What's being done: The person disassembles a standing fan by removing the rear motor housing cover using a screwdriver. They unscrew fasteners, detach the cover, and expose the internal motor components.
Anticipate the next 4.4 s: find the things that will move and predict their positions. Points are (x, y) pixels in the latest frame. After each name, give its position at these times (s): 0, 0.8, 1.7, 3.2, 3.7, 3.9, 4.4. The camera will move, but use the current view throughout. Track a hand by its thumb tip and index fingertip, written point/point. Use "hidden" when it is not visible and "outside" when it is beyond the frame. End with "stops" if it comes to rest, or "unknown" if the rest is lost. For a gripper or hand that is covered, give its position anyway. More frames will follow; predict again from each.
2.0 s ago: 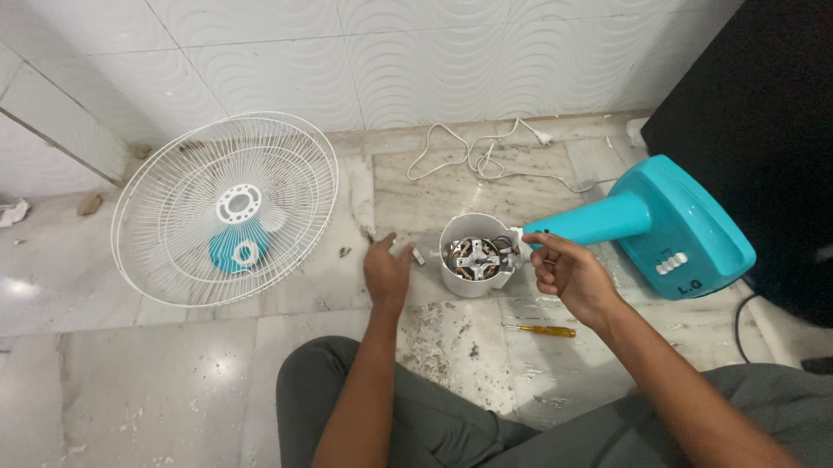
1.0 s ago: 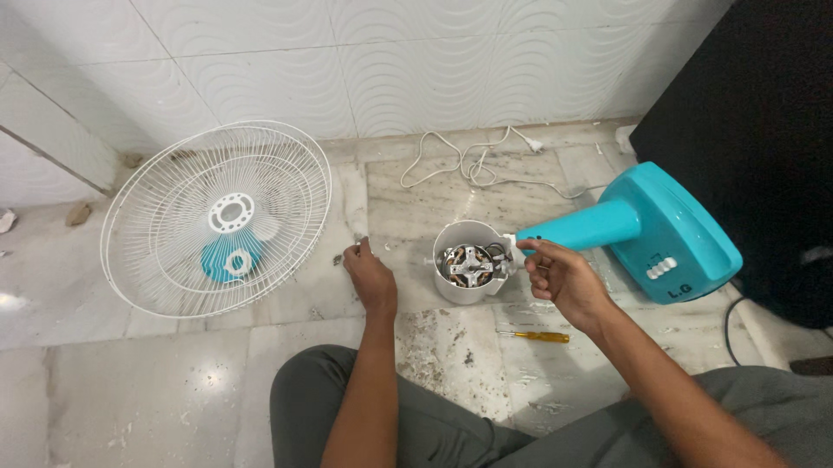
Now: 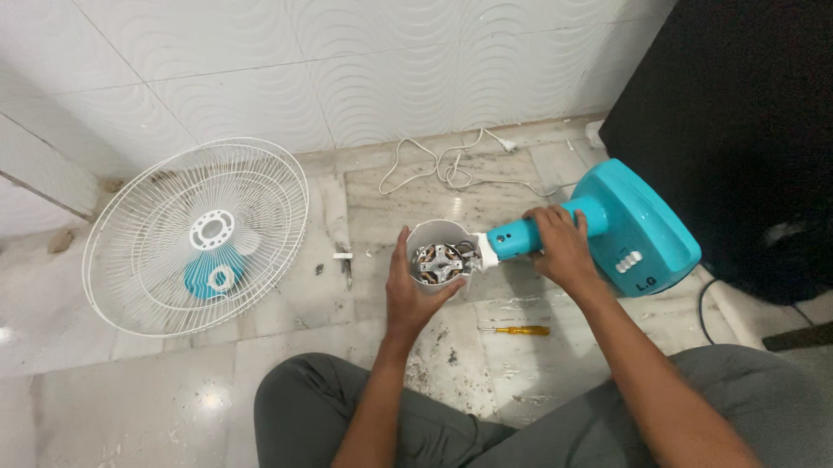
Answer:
turquoise fan body with motor: (557, 229) (552, 249) stops
yellow screwdriver: (517, 330) (517, 330) (513, 302) (512, 237) (500, 230) (505, 229) (510, 228)
left hand: (462, 281)/(402, 229) (437, 283)/(365, 229) (465, 288)/(468, 273) (473, 265)/(476, 261) stops
right hand: (535, 257)/(526, 219) (519, 273)/(515, 231) (528, 319)/(530, 304) (509, 239)/(509, 233) (488, 230)/(502, 232) (496, 225)/(508, 228) (500, 225)/(511, 229)

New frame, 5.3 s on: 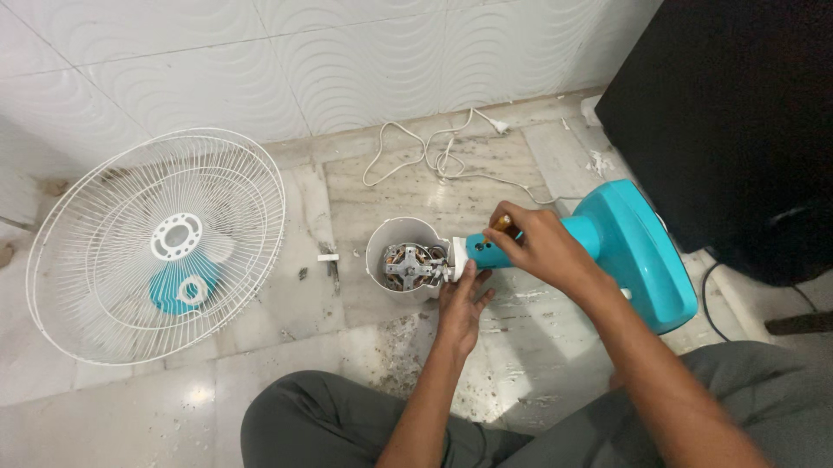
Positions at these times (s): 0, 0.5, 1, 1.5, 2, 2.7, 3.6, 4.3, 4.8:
right hand: (485, 234)/(496, 227) (502, 247)/(498, 238) (491, 219)/(507, 220) (496, 244)/(497, 220) (496, 235)/(504, 227) (500, 221)/(514, 224) (484, 244)/(482, 216) (497, 231)/(501, 228) (496, 234)/(496, 228)

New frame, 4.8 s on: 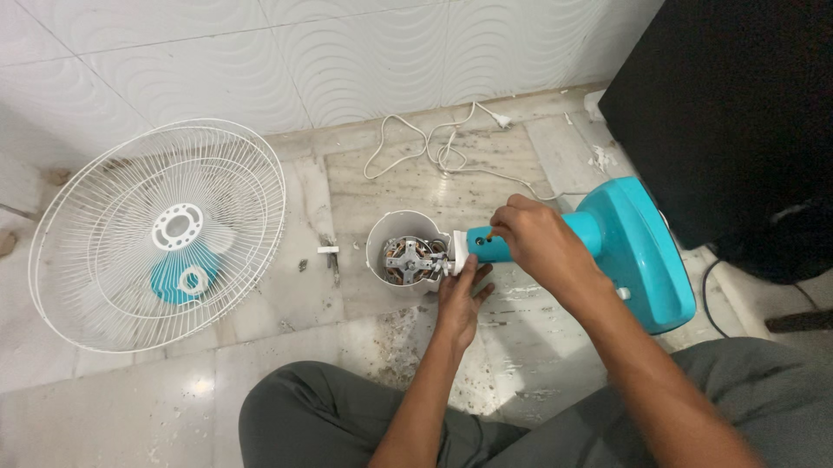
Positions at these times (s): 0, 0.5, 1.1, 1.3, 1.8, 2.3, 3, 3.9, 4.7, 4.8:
right hand: (496, 229)/(496, 223) (503, 236)/(490, 217) (498, 234)/(497, 223) (505, 237)/(497, 235) (492, 238)/(494, 198) (499, 236)/(498, 223) (493, 228)/(511, 211) (493, 225)/(504, 204) (499, 239)/(488, 219) (485, 234)/(493, 208)

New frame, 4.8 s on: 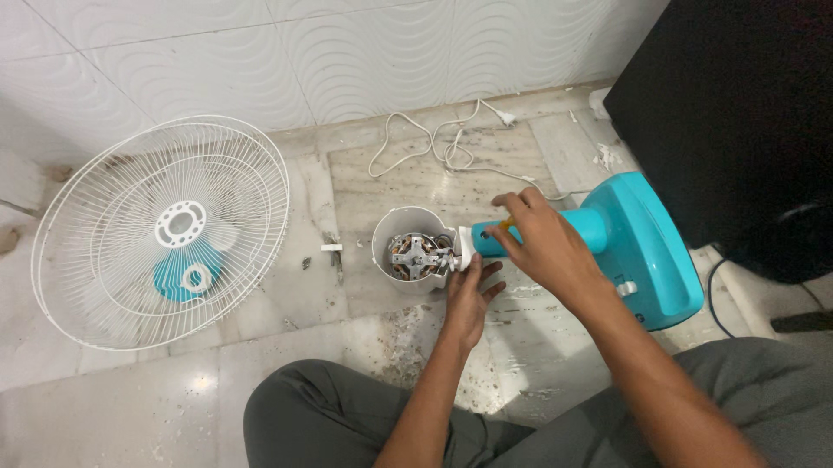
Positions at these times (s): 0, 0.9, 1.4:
right hand: (492, 231)/(499, 206) (507, 236)/(496, 231) (507, 218)/(522, 217)

